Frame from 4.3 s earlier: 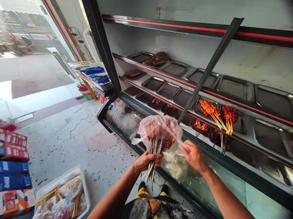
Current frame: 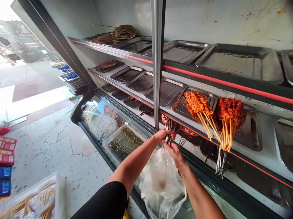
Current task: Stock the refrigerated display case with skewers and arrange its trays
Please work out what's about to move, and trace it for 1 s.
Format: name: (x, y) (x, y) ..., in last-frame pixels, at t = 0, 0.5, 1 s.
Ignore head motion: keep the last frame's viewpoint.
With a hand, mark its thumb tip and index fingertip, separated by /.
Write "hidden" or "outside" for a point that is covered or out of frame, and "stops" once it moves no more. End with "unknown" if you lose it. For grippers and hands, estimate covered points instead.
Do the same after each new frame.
bunch of reddish meat skewers: (169, 128) (167, 121) (167, 121)
thin clear plastic bag: (163, 181) (158, 162) (158, 165)
left hand: (175, 132)/(174, 133) (176, 120)/(174, 123) (170, 128)/(167, 129)
right hand: (164, 142)/(163, 143) (163, 129)/(164, 132) (161, 133)/(163, 135)

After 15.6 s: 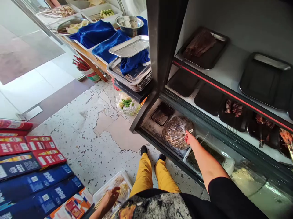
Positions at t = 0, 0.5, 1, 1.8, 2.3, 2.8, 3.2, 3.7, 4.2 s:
left hand: (119, 194)/(122, 191) (146, 162)/(149, 159) (165, 134)/(167, 136) (158, 140)/(159, 134) (157, 139)/(159, 136) (158, 139)/(159, 137) (161, 138)/(158, 133) (167, 133)/(161, 131) (169, 133)/(164, 129)

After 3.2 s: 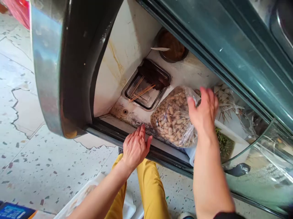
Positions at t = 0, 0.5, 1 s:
knotted bag of peanuts: (176, 117) (178, 115) (183, 115)
left hand: (151, 135)/(145, 124) (162, 122)/(150, 118) (167, 122)/(155, 114)
right hand: (190, 95)/(198, 87) (182, 140)/(180, 141) (181, 140)/(178, 141)

